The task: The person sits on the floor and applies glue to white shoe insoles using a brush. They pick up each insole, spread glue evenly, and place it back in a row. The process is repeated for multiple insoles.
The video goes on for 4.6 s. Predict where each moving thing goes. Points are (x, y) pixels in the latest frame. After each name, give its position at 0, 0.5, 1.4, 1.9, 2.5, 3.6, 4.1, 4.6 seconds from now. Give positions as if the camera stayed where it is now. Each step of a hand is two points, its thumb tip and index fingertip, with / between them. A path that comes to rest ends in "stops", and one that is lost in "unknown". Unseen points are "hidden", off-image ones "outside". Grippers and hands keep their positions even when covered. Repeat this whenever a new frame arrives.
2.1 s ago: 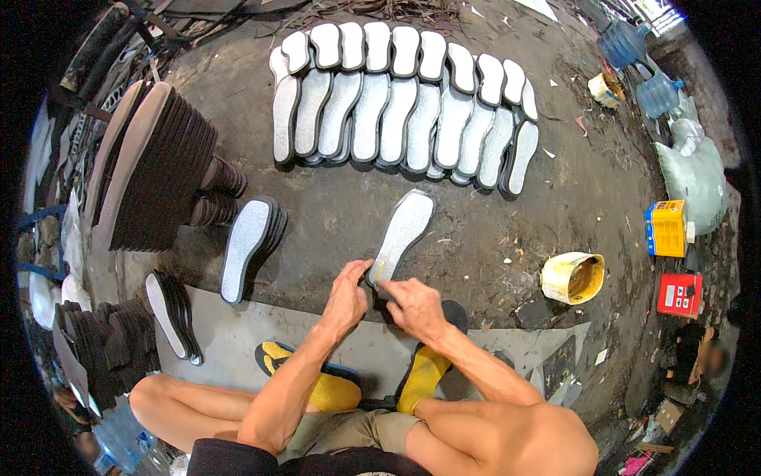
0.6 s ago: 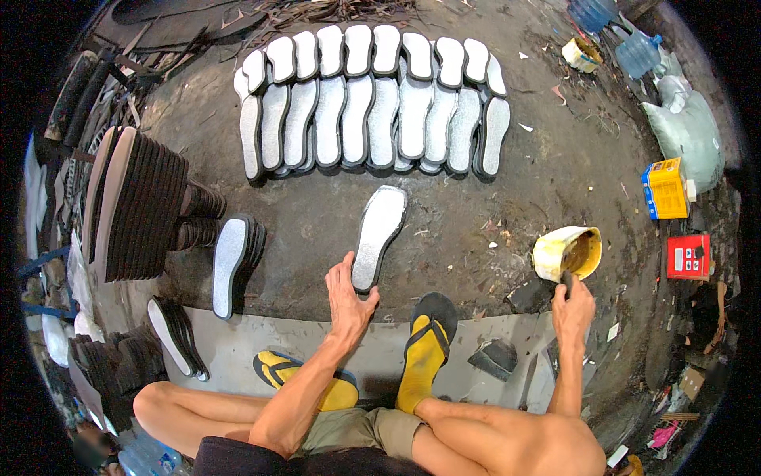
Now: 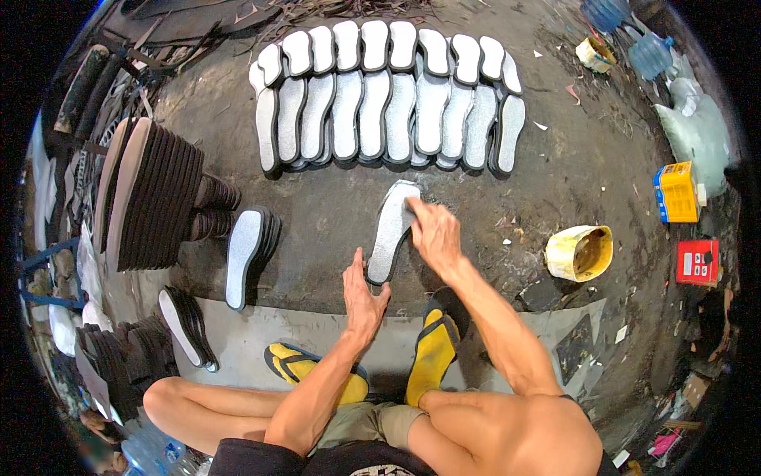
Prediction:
black flat glue spreader: (411, 207) (396, 195) (535, 239) (566, 274) (607, 252) (394, 227) (443, 192) (429, 213)
white insole with black edge: (392, 231) (387, 237) (408, 231) (508, 120) stops
white insole with black edge: (243, 257) (243, 257) (243, 257) (243, 257) (238, 244) (397, 255) (409, 226) (406, 231)
left hand: (384, 287)/(357, 249) (388, 285)/(355, 247) (410, 282)/(367, 247) (509, 170)/(477, 128) (244, 279)/(211, 255) (396, 300)/(392, 261) (399, 284)/(394, 245) (386, 283)/(382, 249)
right hand: (415, 224)/(410, 203) (404, 203)/(398, 192) (537, 238)/(537, 230) (579, 268)/(577, 264) (620, 251)/(613, 253) (414, 222)/(396, 214) (442, 201)/(440, 185) (426, 226)/(424, 211)

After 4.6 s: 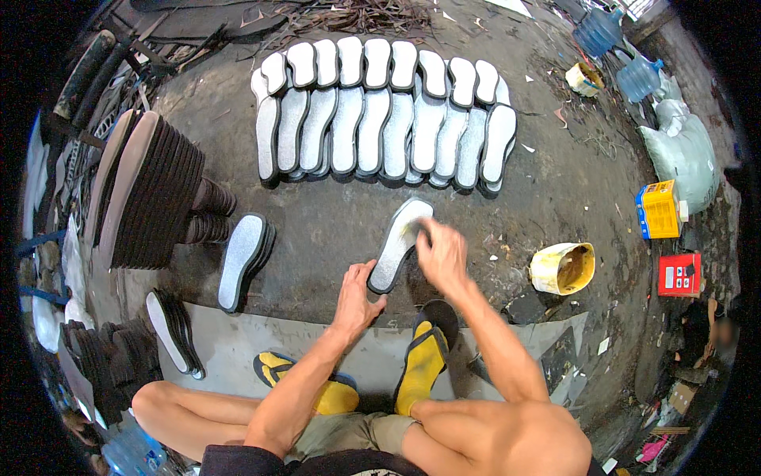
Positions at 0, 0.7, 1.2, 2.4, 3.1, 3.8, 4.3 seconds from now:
black flat glue spreader: (421, 228) (374, 279) (536, 249) (497, 244) (385, 229) (397, 268) hidden
white insole with black edge: (398, 245) (404, 234) (406, 248) (475, 140) stops
white insole with black edge: (240, 262) (240, 262) (240, 262) (285, 239) (388, 264) (397, 245) (392, 252)
left hand: (376, 295)/(374, 262) (345, 291)/(339, 261) (403, 292)/(381, 252) (290, 282)/(269, 259) (384, 310)/(379, 273) (363, 295)/(370, 264) (385, 298)/(371, 268)
right hand: (418, 241)/(416, 226) (383, 277)/(380, 269) (540, 244)/(537, 239) (504, 236)/(496, 234) (409, 223)/(392, 213) (404, 275)/(399, 257) (392, 228)/(382, 217)

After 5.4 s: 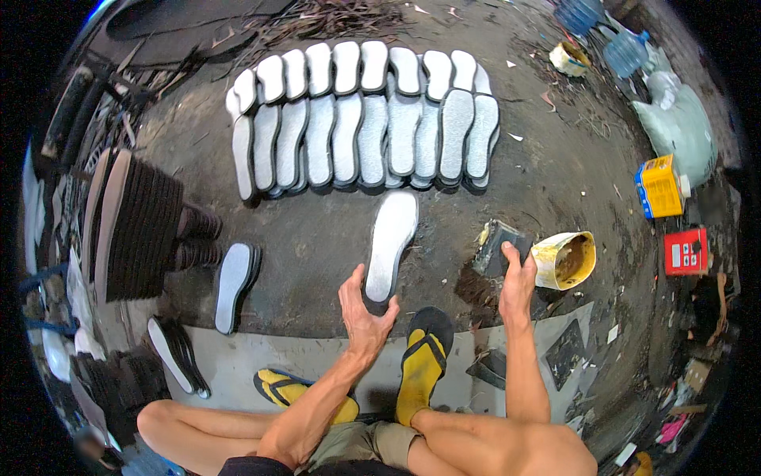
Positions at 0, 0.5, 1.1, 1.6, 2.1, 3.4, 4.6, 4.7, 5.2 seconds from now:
black flat glue spreader: (501, 249) (541, 256) (608, 265) (598, 233) (402, 218) (398, 228) (488, 244) (495, 252) (501, 262)
white insole with black edge: (390, 248) (426, 130) stops
white insole with black edge: (233, 287) (233, 287) (227, 265) (373, 256) (375, 262) (375, 252) (376, 254) (383, 244) (393, 132)
left hand: (392, 294)/(362, 259) (410, 199)/(375, 171) (229, 297)/(207, 273) (373, 289)/(355, 258) (376, 316)/(366, 285) (366, 309)/(355, 280) (380, 303)/(353, 270) (383, 295)/(350, 262) (371, 202)/(337, 175)
right hand: (508, 242)/(506, 237) (552, 253)/(553, 250) (616, 268)/(611, 263) (620, 231)/(606, 219) (396, 220)/(399, 216) (396, 238)/(394, 224) (488, 237)/(487, 226) (498, 244)/(498, 236) (504, 257)/(503, 250)

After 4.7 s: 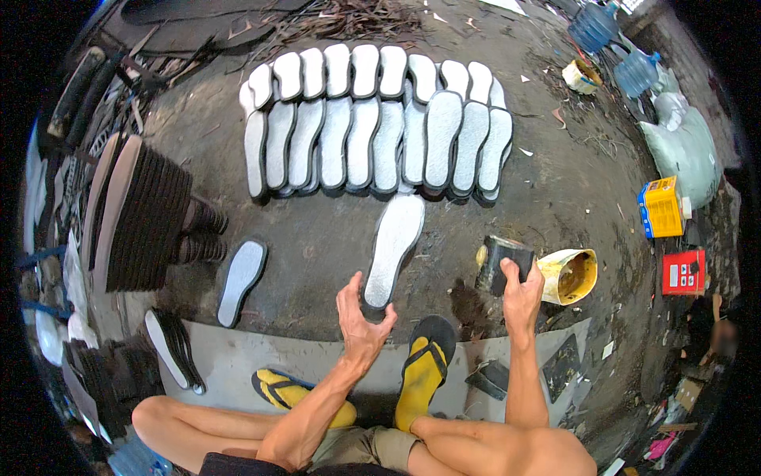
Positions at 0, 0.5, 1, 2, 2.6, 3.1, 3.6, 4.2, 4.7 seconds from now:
black flat glue spreader: (503, 265) (508, 276) (483, 267) (405, 267) (373, 312) (364, 313) (355, 314) (500, 271) (501, 274)
white insole with black edge: (392, 251) (409, 140) stops
white insole with black edge: (241, 282) (241, 282) (262, 259) (384, 275) (385, 257) (377, 266) (382, 256) (370, 194) (379, 134)
left hand: (388, 301)/(358, 267) (382, 208)/(350, 178) (271, 297)/(247, 273) (383, 317)/(375, 281) (352, 313)/(358, 280) (374, 312)/(361, 280) (315, 299)/(306, 277) (379, 253)/(340, 222) (281, 268)/(254, 256)
right hand: (507, 257)/(506, 249) (511, 270)/(510, 264) (488, 258)/(486, 259) (410, 261)/(406, 244) (382, 316)/(374, 299) (374, 237)/(364, 220) (366, 315)/(359, 298) (504, 264)/(503, 267) (510, 269)/(514, 267)

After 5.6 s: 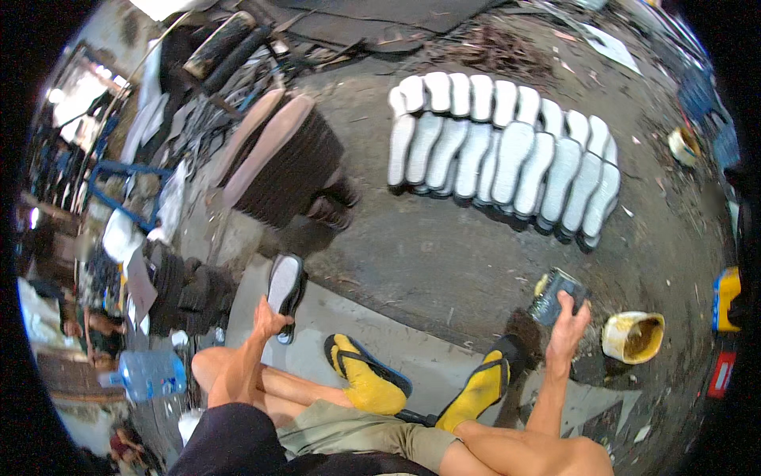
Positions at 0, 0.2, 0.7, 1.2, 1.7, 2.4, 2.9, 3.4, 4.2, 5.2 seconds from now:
black flat glue spreader: (556, 297) (570, 296) (652, 339) (613, 375) (628, 230) (486, 249) (501, 254) (516, 258) (533, 238) (491, 289)
white insole with black edge: (283, 288) (335, 279) (355, 231) (488, 268) (487, 281) (481, 281) (475, 287) (487, 273) stops
small stack of black-edged insoles: (294, 300) (344, 293) (378, 234) (369, 242) stops
left hand: (291, 322)/(268, 301) (319, 309)/(308, 276) (347, 256)/(326, 228) (461, 301)/(454, 263) (461, 328)/(466, 293) (462, 330)/(468, 298) (461, 329)/(468, 297) (465, 323)/(471, 291) (464, 320)/(464, 289) (434, 300)/(429, 280)
right hand: (565, 293)/(564, 289) (578, 295)/(575, 292) (656, 333)/(663, 334) (623, 370)/(622, 368) (643, 227)/(634, 218) (499, 252)/(490, 240) (489, 265)/(471, 255) (518, 264)/(518, 252) (529, 243)/(531, 236) (489, 293)/(492, 282)

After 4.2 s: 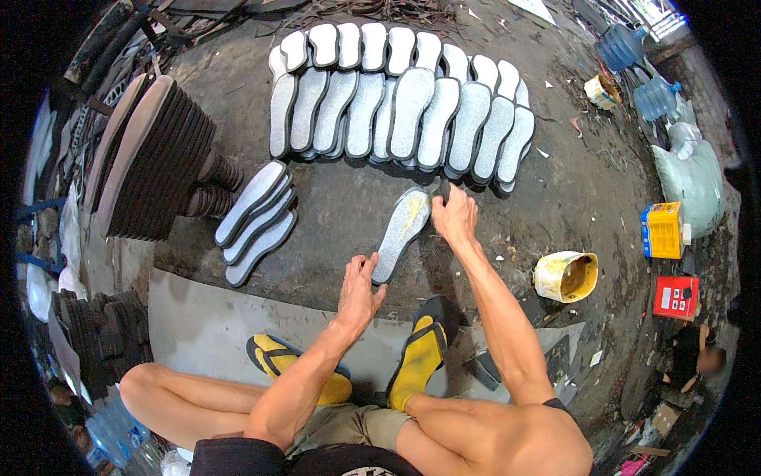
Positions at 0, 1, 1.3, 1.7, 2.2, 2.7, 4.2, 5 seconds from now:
black flat glue spreader: (442, 190) (405, 256) (508, 234) (493, 249) (486, 251) (464, 249) (380, 285) (394, 215)
white insole with black edge: (401, 233) (396, 235) (400, 237) (374, 105) stops
white insole with black edge: (250, 202) (250, 202) (250, 202) (250, 202) (256, 193) (277, 211) (395, 233) (392, 237)
left hand: (382, 288)/(374, 256) (344, 275)/(334, 254) (388, 286)/(371, 246) (376, 159)/(344, 125) (248, 224)/(228, 196) (287, 248)/(268, 226) (356, 285)/(363, 257) (378, 293)/(365, 259)
right hand: (438, 196)/(439, 188) (404, 260)/(404, 247) (516, 224)/(511, 220) (500, 241)/(496, 241) (493, 244)/(488, 240) (469, 239)/(463, 235) (392, 295)/(384, 276) (399, 224)/(397, 211)

